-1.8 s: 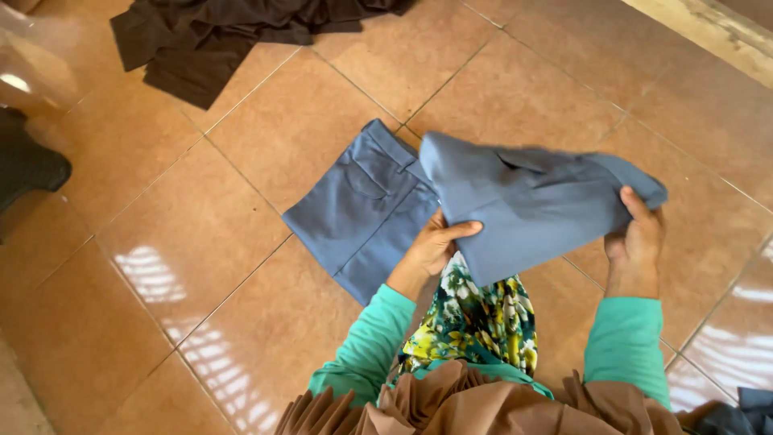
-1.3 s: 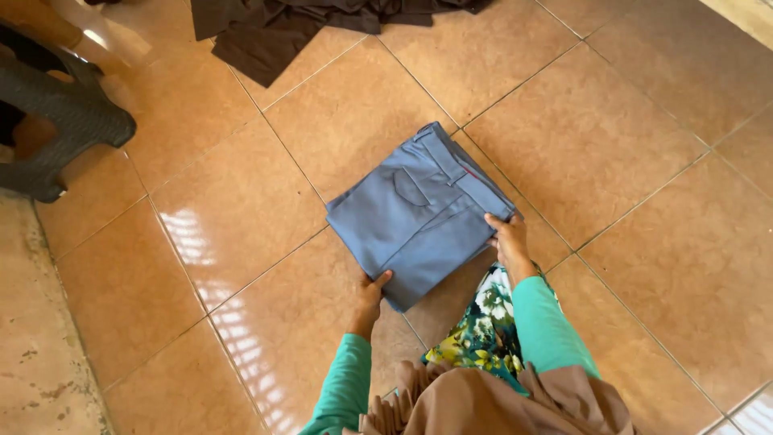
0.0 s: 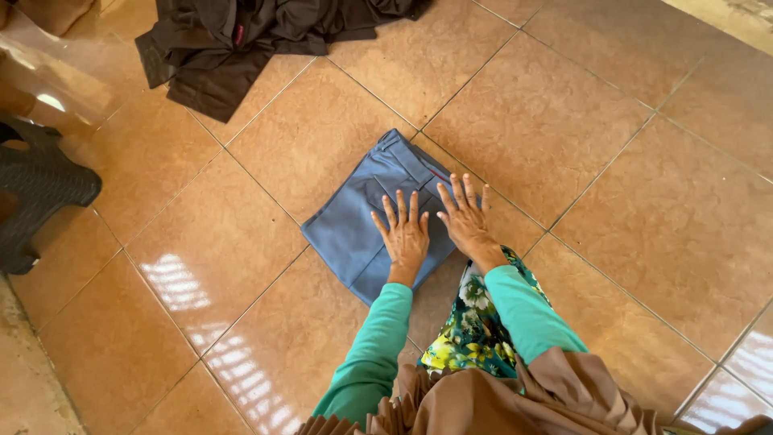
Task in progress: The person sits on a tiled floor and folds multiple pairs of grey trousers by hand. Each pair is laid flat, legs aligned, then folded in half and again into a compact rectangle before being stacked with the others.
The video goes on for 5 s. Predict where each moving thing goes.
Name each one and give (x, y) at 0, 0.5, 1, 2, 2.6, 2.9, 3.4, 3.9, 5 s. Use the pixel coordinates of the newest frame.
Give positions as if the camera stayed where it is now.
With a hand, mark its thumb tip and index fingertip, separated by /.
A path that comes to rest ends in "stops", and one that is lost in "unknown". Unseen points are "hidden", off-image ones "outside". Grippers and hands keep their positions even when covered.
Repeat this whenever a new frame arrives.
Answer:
left hand: (426, 213)/(414, 192) (460, 200)/(451, 178) (529, 215)/(524, 190) (699, 319)/(701, 288) outside outside outside outside outside
right hand: (440, 213)/(439, 184) (473, 212)/(477, 183) (540, 230)/(556, 203) (702, 328)/(739, 319) outside outside outside outside outside

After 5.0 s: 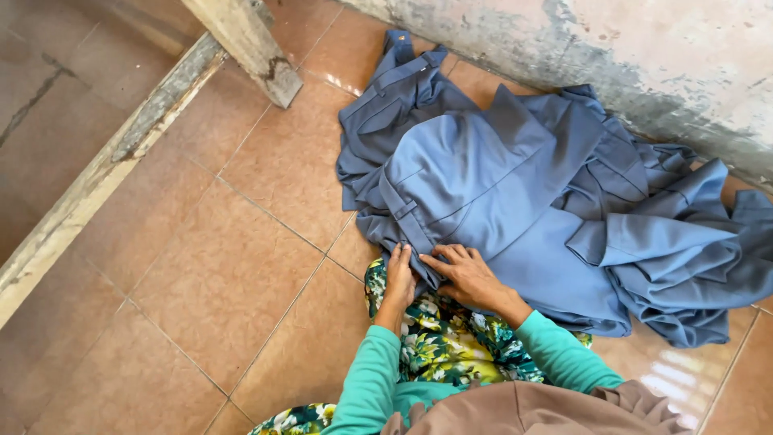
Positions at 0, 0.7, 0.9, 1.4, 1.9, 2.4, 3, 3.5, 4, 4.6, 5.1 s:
grey-blue trousers: (495, 169) (503, 163) (502, 164) (471, 168) (458, 167) (457, 171) (439, 174) (428, 175) (404, 192) (342, 248) (276, 309)
left hand: (406, 244)/(400, 240) (447, 187)/(404, 179) (392, 184)/(394, 190) (367, 249)/(352, 247) (364, 267)/(359, 263) (335, 265)/(361, 263) (324, 243)/(321, 242) (290, 244)/(281, 234) (273, 308)/(275, 294) (207, 410)/(208, 421) (219, 400)/(266, 408)
right hand: (440, 293)/(423, 257) (511, 219)/(500, 216) (527, 212)/(516, 207) (399, 196)/(393, 189) (366, 210)/(364, 201) (356, 266)/(358, 253) (407, 231)/(407, 235) (414, 230)/(426, 219) (384, 251)/(386, 252) (335, 325)/(335, 327) (281, 373)/(284, 373)

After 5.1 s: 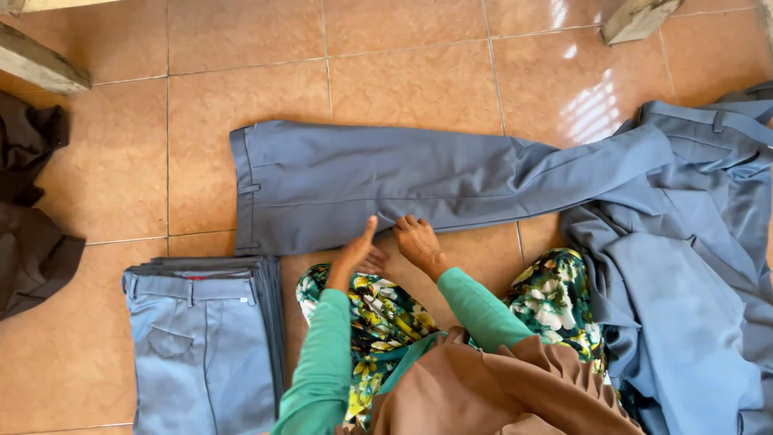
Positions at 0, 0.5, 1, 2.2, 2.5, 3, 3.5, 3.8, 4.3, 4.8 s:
grey-blue trousers: (435, 181) (399, 181) (355, 187) (365, 163) (342, 189) (340, 189) (341, 191) (339, 188) (342, 188) (368, 187)
left hand: (372, 209)/(379, 248) (312, 208)/(317, 226) (313, 218)/(314, 240) (301, 170)/(315, 168) (312, 218)/(305, 235) (404, 243)/(408, 247) (351, 214)/(336, 228) (339, 219)/(316, 220) (343, 225)/(324, 207) (390, 222)/(389, 206)
right hand: (399, 232)/(399, 233) (435, 224)/(434, 227) (426, 226)/(426, 229) (469, 209)/(470, 212) (456, 258)/(457, 250) (468, 241)/(480, 235) (461, 256)/(469, 254) (456, 255)/(466, 251) (459, 231)/(482, 232) (524, 216)/(554, 194)

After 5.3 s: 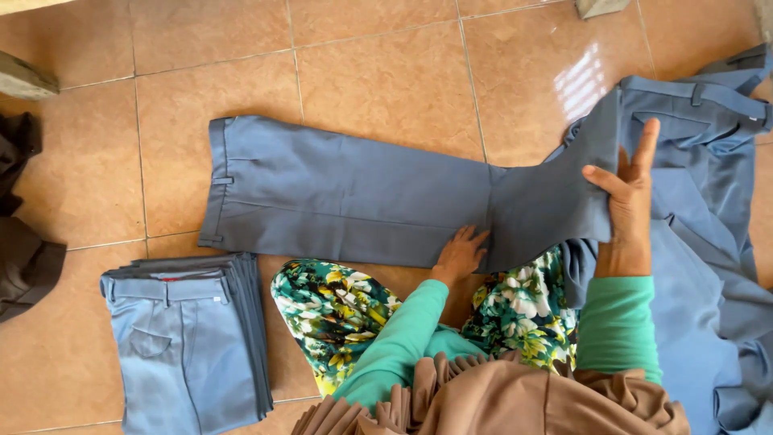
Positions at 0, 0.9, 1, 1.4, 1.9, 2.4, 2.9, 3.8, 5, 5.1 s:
grey-blue trousers: (417, 203) (354, 196) (353, 197) (434, 191) (428, 192) (423, 194) (418, 200) (412, 193) (287, 265) (205, 300)
left hand: (482, 247)/(485, 228) (352, 237)/(340, 215) (357, 242)/(347, 216) (445, 236)/(437, 211) (359, 199)/(366, 210) (359, 232)/(344, 224) (384, 230)/(366, 239) (424, 239)/(426, 269) (252, 305)/(242, 286) (193, 353)/(179, 336)
right hand: (581, 170)/(651, 122) (467, 232)/(494, 213) (462, 230)/(489, 211) (535, 198)/(556, 167) (404, 220)/(405, 196) (448, 250)/(456, 225) (449, 267)/(453, 227) (438, 236)/(440, 243) (352, 175)/(358, 161) (274, 193)/(278, 171)

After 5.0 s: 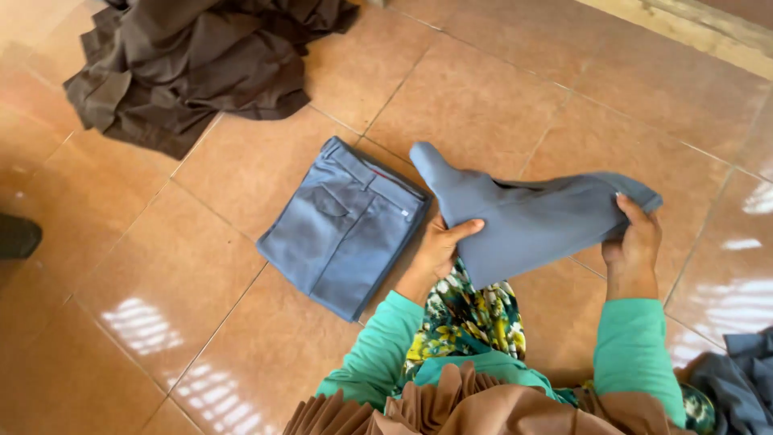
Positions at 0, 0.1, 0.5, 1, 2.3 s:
grey-blue trousers: (531, 220) (473, 195) (335, 232) (335, 227) (333, 219)
left hand: (481, 226)/(473, 209) (426, 223)/(417, 205) (321, 289)/(293, 284) (312, 284)/(281, 279) (329, 233)/(310, 218)
right hand: (615, 199)/(626, 192) (564, 165)/(575, 154) (399, 206)/(421, 192) (397, 211)/(422, 185) (401, 192)/(406, 167)

